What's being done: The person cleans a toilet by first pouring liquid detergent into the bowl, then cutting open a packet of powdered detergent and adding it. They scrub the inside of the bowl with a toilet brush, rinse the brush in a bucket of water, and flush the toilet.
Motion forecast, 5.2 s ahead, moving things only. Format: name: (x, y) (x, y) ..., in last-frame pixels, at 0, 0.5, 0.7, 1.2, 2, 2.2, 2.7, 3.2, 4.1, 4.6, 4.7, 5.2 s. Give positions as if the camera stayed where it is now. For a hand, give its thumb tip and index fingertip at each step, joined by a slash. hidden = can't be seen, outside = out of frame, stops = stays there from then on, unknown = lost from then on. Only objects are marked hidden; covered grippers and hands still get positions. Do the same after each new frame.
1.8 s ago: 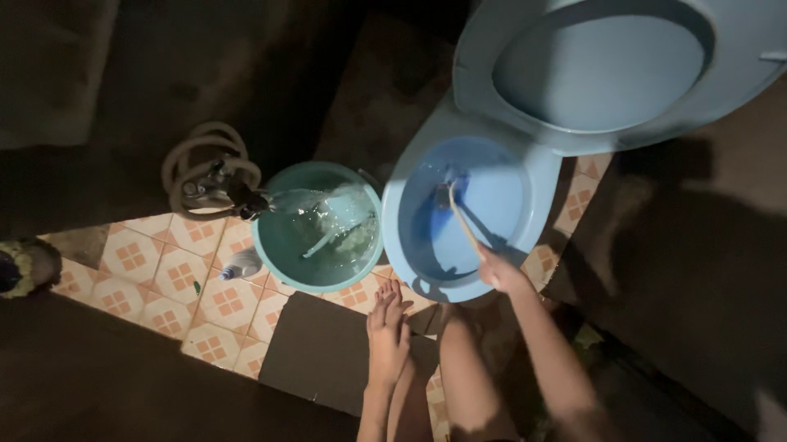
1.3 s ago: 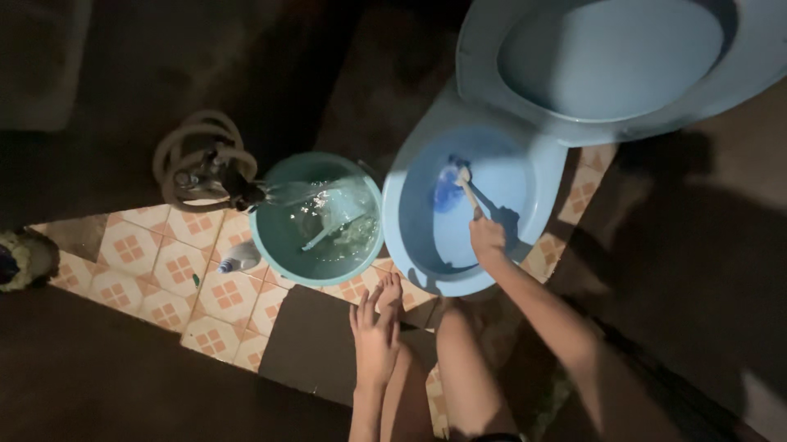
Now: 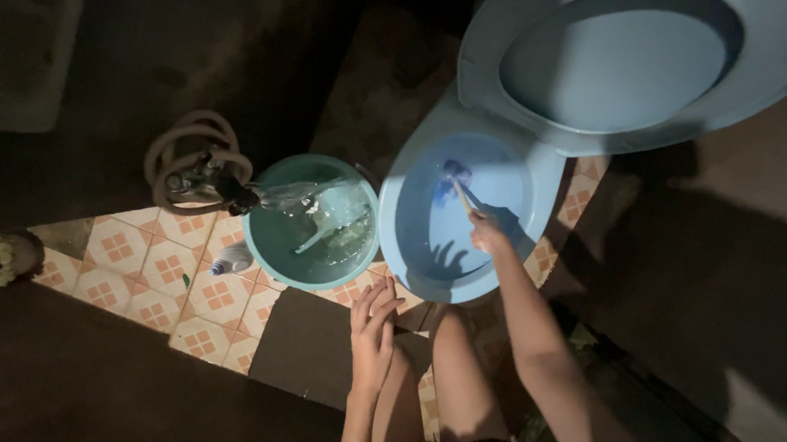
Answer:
toilet brush with cream handle: (464, 196) (474, 209) (481, 181) (479, 183) (471, 182) (477, 196) (481, 198) (485, 189) (451, 234) (455, 244) (450, 231) (493, 204)
left hand: (389, 321)/(401, 305) (398, 327)/(410, 306) (397, 325)/(406, 302) (393, 326)/(403, 304) (403, 325)/(410, 307) (401, 327)/(407, 307) (402, 329)/(413, 306) (401, 327)/(409, 306) (410, 332)/(417, 316) (407, 333)/(414, 315) (406, 333)/(412, 317) (396, 329)/(400, 312)
right hand: (465, 210)/(464, 208) (506, 223)/(506, 221) (503, 207)/(504, 205) (481, 201)/(479, 203) (472, 206)/(463, 198) (486, 229)/(477, 217) (489, 221)/(491, 233) (491, 209)/(490, 213) (468, 276)/(469, 258) (492, 274)/(480, 255) (480, 261)/(474, 242) (492, 241)/(485, 240)

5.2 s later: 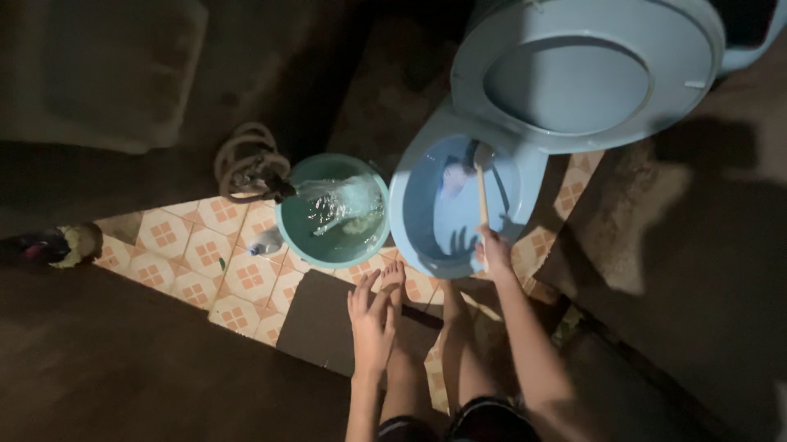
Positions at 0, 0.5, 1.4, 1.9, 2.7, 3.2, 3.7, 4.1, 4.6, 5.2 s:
toilet brush with cream handle: (482, 192) (483, 181) (516, 192) (483, 168) (501, 177) (497, 165) (499, 159) (503, 226) (501, 190) (458, 242)
right hand: (483, 227)/(477, 227) (489, 215)/(489, 229) (504, 228)/(510, 225) (505, 214)/(509, 202) (484, 223)/(495, 208) (491, 206)/(502, 194) (484, 197)/(499, 182) (473, 241)/(466, 246) (505, 223)/(508, 220) (495, 252)/(494, 247)

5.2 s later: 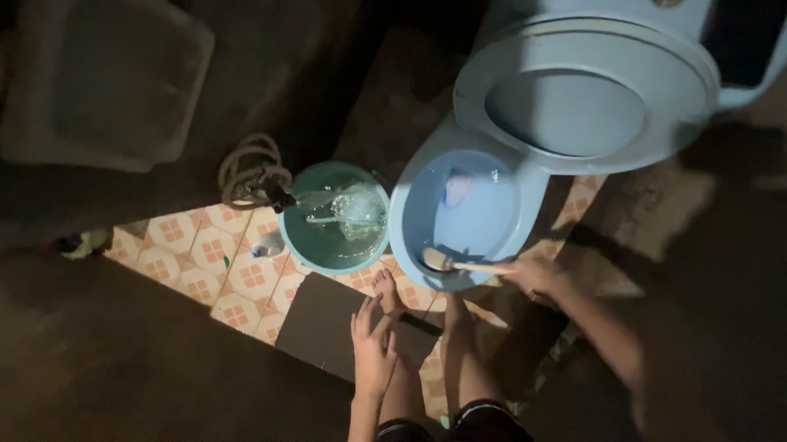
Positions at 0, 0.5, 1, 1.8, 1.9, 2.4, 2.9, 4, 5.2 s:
toilet brush with cream handle: (466, 265) (445, 214) (446, 263) (505, 221) (512, 202) (450, 238) (451, 212) (451, 246) hidden
left hand: (390, 331)/(395, 314) (397, 336)/(402, 316) (396, 338)/(400, 323) (386, 344)/(391, 325) (381, 342)/(384, 329) (385, 338)/(387, 320) (374, 352)/(379, 327) (353, 351)/(357, 330) (297, 176)/(305, 156)
right hand: (505, 278)/(504, 271) (457, 248)/(457, 237) (472, 275)/(464, 264) (530, 237)/(533, 232) (535, 229)/(535, 221) (466, 257)/(473, 259) (454, 234)/(460, 235) (469, 278)/(471, 269) (432, 93)/(451, 69)

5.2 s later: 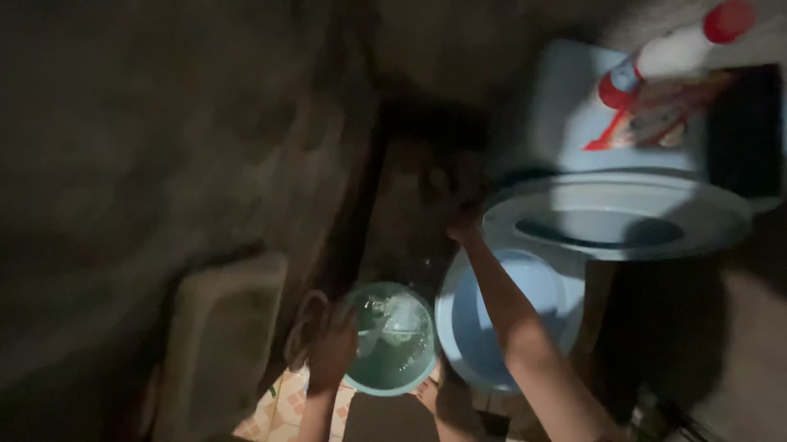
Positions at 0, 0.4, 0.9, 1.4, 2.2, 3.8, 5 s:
light blue toilet seat and lid: (612, 219) (612, 219) (612, 219) (612, 219) (612, 219) (520, 244) (485, 275)
left hand: (352, 330)/(355, 309) (356, 340)/(351, 314) (356, 339)/(348, 317) (351, 352)/(343, 328) (353, 359)/(344, 335) (437, 368)/(431, 351) (394, 331)/(390, 332)
right hand: (452, 206)/(463, 180) (438, 178)/(449, 155) (419, 168)/(429, 148) (410, 170)/(421, 151) (386, 158)/(392, 139) (558, 284)/(560, 266) (500, 368)/(501, 358)

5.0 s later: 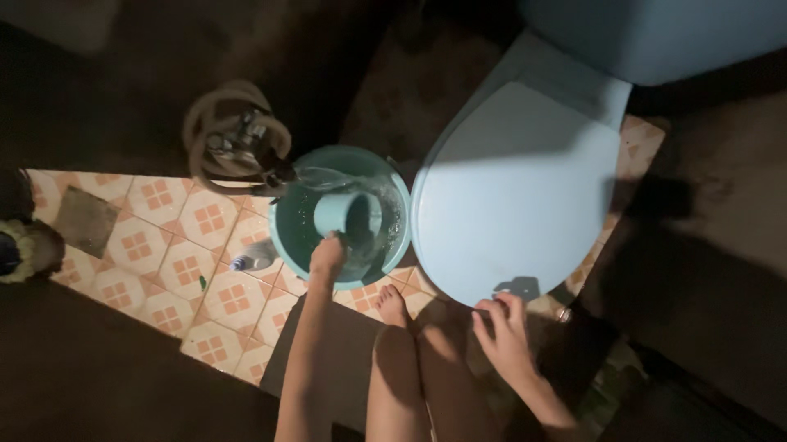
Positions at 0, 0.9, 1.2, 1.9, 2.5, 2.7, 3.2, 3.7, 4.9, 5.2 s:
teal plastic water dipper: (347, 217) (337, 246) (338, 271) (467, 255) outside stops
red Surf detergent packet: (621, 158) (621, 158) (621, 158) (621, 158) outside (627, 120) (497, 258) (500, 262) (499, 268) (506, 265)
left hand: (339, 239)/(334, 239) (345, 270)/(341, 274) (362, 294)/(360, 288) (446, 275)/(437, 270) (464, 259)/(451, 241) (509, 226)/(499, 206) (503, 270)/(504, 273) (498, 267)/(496, 270) (522, 279)/(517, 279) (514, 264)/(508, 274)
right hand: (476, 317)/(482, 307) (449, 265)/(448, 258) (425, 196)/(420, 192) (630, 98)/(639, 80) outside (743, 118)/(744, 90) (554, 258)/(551, 255) (558, 264)/(551, 262) (534, 265)/(528, 268) (531, 261)/(524, 260)

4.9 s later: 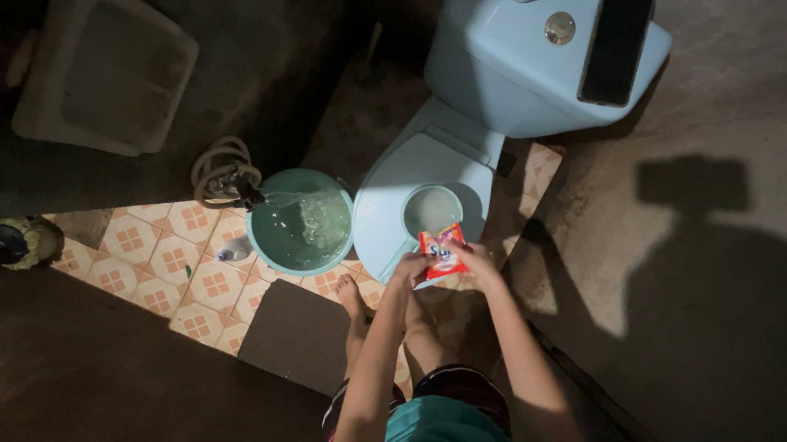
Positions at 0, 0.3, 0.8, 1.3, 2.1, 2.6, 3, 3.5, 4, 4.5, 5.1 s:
red Surf detergent packet: (443, 252) (450, 249) (446, 249) (448, 247) (365, 239) (158, 305) (49, 368) outside outside hidden hidden
left hand: (441, 254)/(439, 255) (434, 243)/(432, 252) (430, 244)/(427, 249) (427, 250)/(424, 248) (343, 256)/(344, 242) (165, 325)/(144, 315) (46, 390)/(38, 386) outside outside outside outside
right hand: (448, 243)/(447, 246) (447, 241)/(445, 241) (449, 243)/(450, 243) (456, 256)/(458, 251) (407, 224)/(400, 214) (228, 267)/(204, 261) (109, 323)/(92, 320) outside outside unknown

